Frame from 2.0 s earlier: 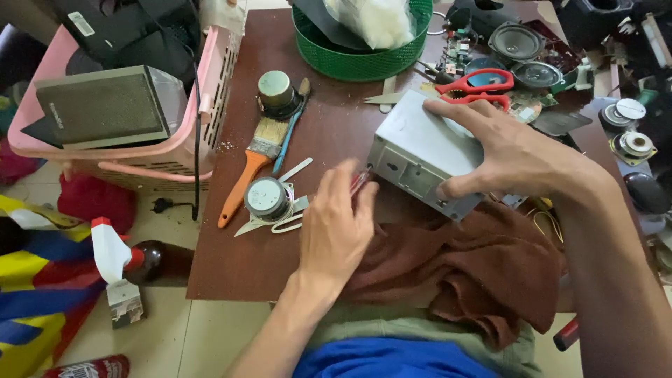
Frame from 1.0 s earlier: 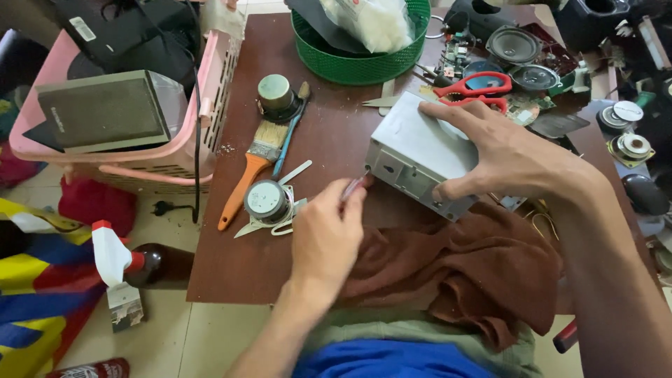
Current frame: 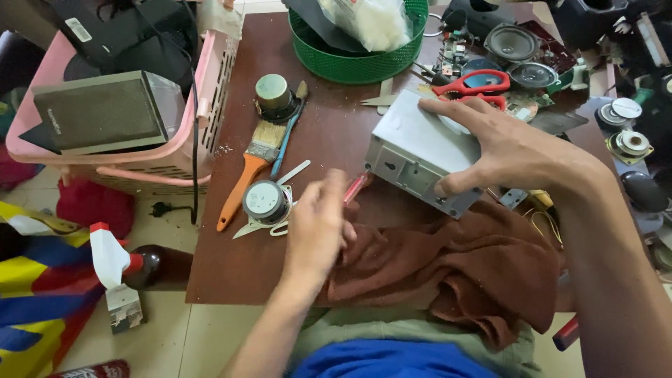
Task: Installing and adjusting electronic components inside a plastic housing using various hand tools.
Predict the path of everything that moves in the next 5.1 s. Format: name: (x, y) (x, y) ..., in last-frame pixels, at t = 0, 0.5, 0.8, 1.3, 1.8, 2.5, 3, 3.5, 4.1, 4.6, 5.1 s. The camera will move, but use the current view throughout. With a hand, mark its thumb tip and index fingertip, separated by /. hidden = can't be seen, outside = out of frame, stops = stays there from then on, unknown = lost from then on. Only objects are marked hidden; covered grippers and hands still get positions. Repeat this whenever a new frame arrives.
grey plastic speaker housing: (425, 153) (424, 154) (424, 153) (422, 154) (420, 153) (422, 151) (424, 150) (431, 146) (433, 139) stops
small red-handled screwdriver: (355, 187) (351, 189) (353, 189) (352, 192) (357, 187) (356, 188) (355, 187) (362, 184) (367, 184) (360, 182) (364, 177)
left hand: (336, 177)/(348, 187) (359, 200)/(350, 185) (336, 183)/(363, 198) (381, 202)/(340, 176) (348, 191)/(360, 202) (340, 189)/(362, 196) (374, 198)/(351, 169) (349, 178)/(371, 188) (355, 185)/(369, 194) (340, 172)/(368, 191) (363, 190)/(371, 205)
right hand: (450, 193)/(427, 102) (445, 195)/(423, 103) (446, 192)/(425, 103) (442, 196)/(422, 104) (444, 199)/(416, 106) (450, 190)/(423, 101) (448, 189)/(426, 98) (441, 188)/(452, 93) (436, 194)/(488, 105) (437, 186)/(478, 98) (436, 189)/(480, 111)

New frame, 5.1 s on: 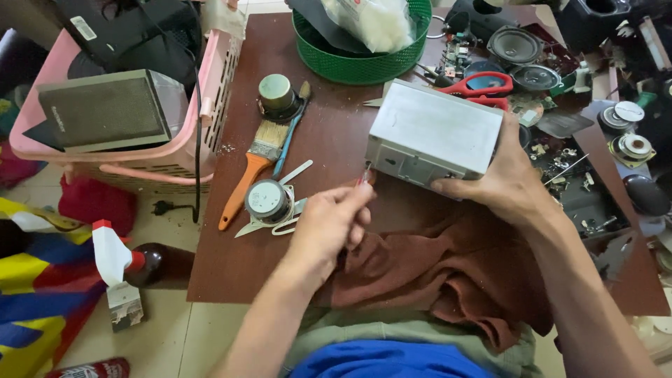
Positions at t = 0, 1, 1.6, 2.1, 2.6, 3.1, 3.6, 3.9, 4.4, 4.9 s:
grey plastic speaker housing: (434, 138) (434, 131) (434, 133) (459, 92) (410, 113) (395, 105) (337, 105) (300, 89) (318, 99) (374, 93)
small red-handled screwdriver: (366, 176) (361, 175) (365, 172) (319, 169) (345, 157) (341, 176) stops
left hand: (365, 190)/(373, 205) (378, 178)/(350, 163) (369, 180)/(363, 192) (313, 188)/(310, 197) (343, 166)/(331, 162) (331, 138)/(351, 131) (360, 132)/(334, 106) (328, 139)/(299, 113) (311, 154)/(280, 93) (248, 139)/(258, 134)
right hand: (438, 189)/(483, 112) (444, 178)/(483, 103) (443, 180)/(484, 104) (472, 136)/(476, 93) (466, 137)/(426, 115) (432, 146)/(408, 112) (341, 148)/(428, 98) (359, 160)/(382, 119) (337, 161)/(337, 95) (349, 160)/(385, 111)

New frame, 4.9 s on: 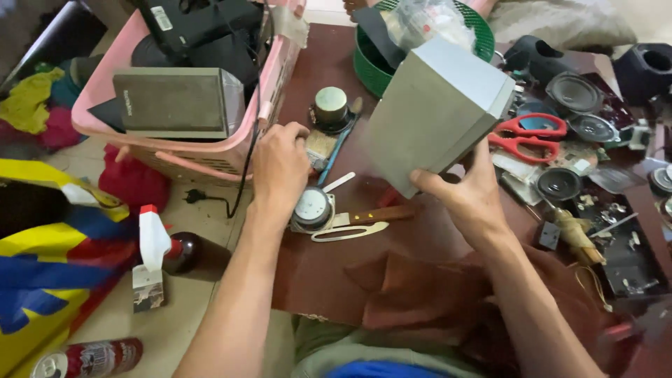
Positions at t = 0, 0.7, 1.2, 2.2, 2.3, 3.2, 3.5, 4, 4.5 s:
grey plastic speaker housing: (439, 116) (516, 184) (490, 190) (546, 221) (543, 215) (550, 209) (558, 214) (521, 211) (497, 206)
left hand: (300, 139)/(309, 136) (308, 120)/(306, 118) (415, 149)/(417, 142) (461, 179)/(467, 166) (460, 182)/(465, 166) (467, 180)/(472, 167) (470, 183)/(476, 167) (453, 180)/(450, 171) (426, 168)/(433, 157)
right hand: (405, 176)/(444, 134) (592, 208)/(513, 180) (551, 199)/(479, 184) (565, 202)/(456, 217) (563, 202)/(457, 217) (503, 195)/(445, 209) (553, 198)/(456, 219) (555, 196)/(458, 221) (544, 195)/(470, 191)

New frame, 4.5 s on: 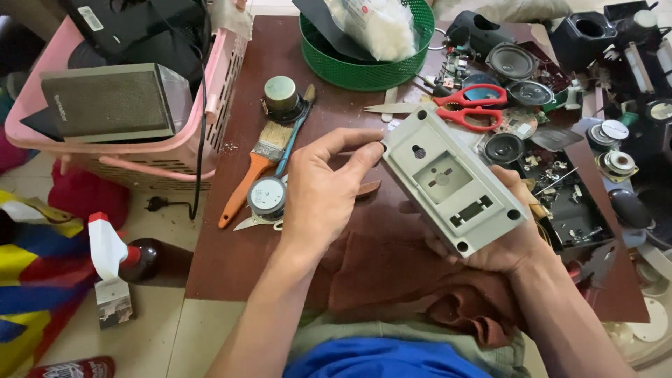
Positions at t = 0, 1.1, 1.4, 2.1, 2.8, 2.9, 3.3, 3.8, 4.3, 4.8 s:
grey plastic speaker housing: (454, 181) (460, 169) (460, 170) (467, 162) (441, 162) (435, 163) (432, 158) stops
small red-handled screwdriver: (381, 149) (381, 149) (381, 149) (381, 149) (381, 149) (381, 149) (381, 149) (381, 149) (361, 162) (378, 172)
small metal screw: hidden hidden hidden hidden hidden hidden hidden (403, 172) (414, 168) (426, 164)
left hand: (377, 148)/(384, 138) (390, 136)/(403, 124) (392, 135)/(405, 125) (374, 131)/(377, 128) (348, 169)/(353, 163) (351, 169)/(358, 162) (378, 176)/(383, 169) (392, 173)/(401, 171) (352, 172)/(340, 164) (348, 184)/(363, 184)
right hand: (494, 165)/(428, 170) (504, 158)/(437, 204) (506, 155)/(438, 203) (519, 163)/(442, 158) (485, 157)/(458, 171) (475, 155)/(456, 178) (466, 151)/(478, 170) (411, 181)/(408, 157) (478, 141)/(480, 140) (462, 155)/(461, 145)

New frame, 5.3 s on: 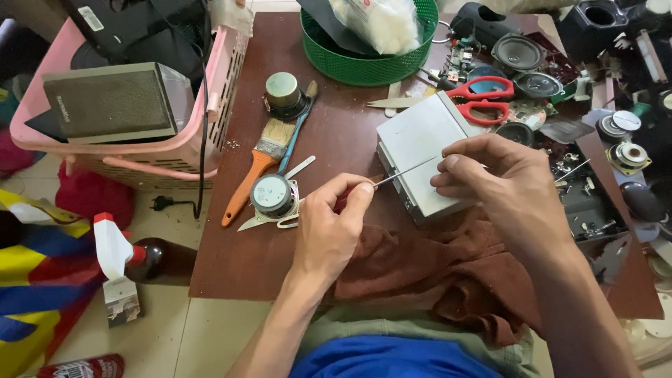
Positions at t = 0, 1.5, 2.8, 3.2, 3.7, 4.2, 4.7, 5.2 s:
small red-handled screwdriver: (386, 180) (389, 190) (393, 196) (383, 209) (347, 222) (342, 216) (339, 210) (344, 200)
small metal screw: (441, 156) (436, 163) (435, 171) (421, 174) (368, 187) (361, 181) (355, 184) (357, 174)
left hand: (367, 190)/(377, 193) (375, 200)/(381, 206) (379, 205)/(392, 210) (370, 216)/(385, 237) (340, 240)/(345, 248) (336, 232)/(347, 251) (334, 229)/(349, 247) (335, 218)/(348, 241)
right hand: (453, 159)/(446, 155) (444, 168)/(435, 153) (447, 168)/(438, 164) (433, 171)/(421, 173) (374, 186)/(363, 189) (362, 185)/(355, 181) (366, 193)/(359, 193) (396, 220)/(511, 167)

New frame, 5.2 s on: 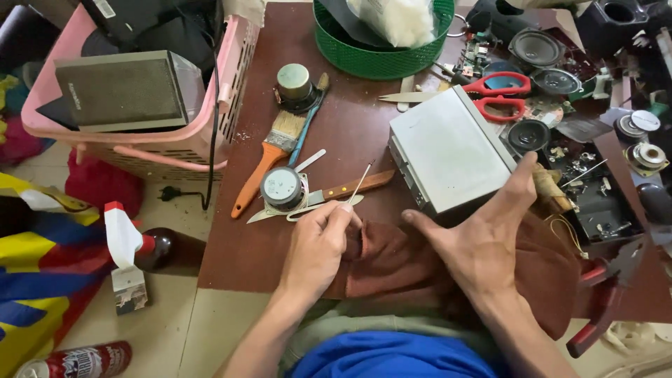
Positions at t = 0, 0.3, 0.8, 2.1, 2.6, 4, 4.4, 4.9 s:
grey plastic speaker housing: (454, 150) (459, 145) (479, 148) (486, 141) (483, 142) stops
small red-handled screwdriver: (355, 192) (364, 191) (373, 169) (389, 155) (395, 151) (386, 165) (391, 158) (389, 157)
small metal screw: (369, 167) (379, 164) (394, 139) hidden hidden hidden hidden hidden
left hand: (345, 210)/(358, 234) (355, 203)/(366, 231) (365, 183)/(373, 206) (379, 160)/(371, 186) (391, 156)/(378, 184) (391, 168)/(386, 168) (388, 162)/(389, 166) (400, 160)/(394, 158)
right hand: (407, 215)/(529, 163) (434, 193)/(541, 144) (469, 192)/(559, 135) (461, 200)/(559, 129) (458, 203)/(555, 129) (464, 208)/(550, 129) (467, 209)/(551, 128) (469, 203)/(556, 126)

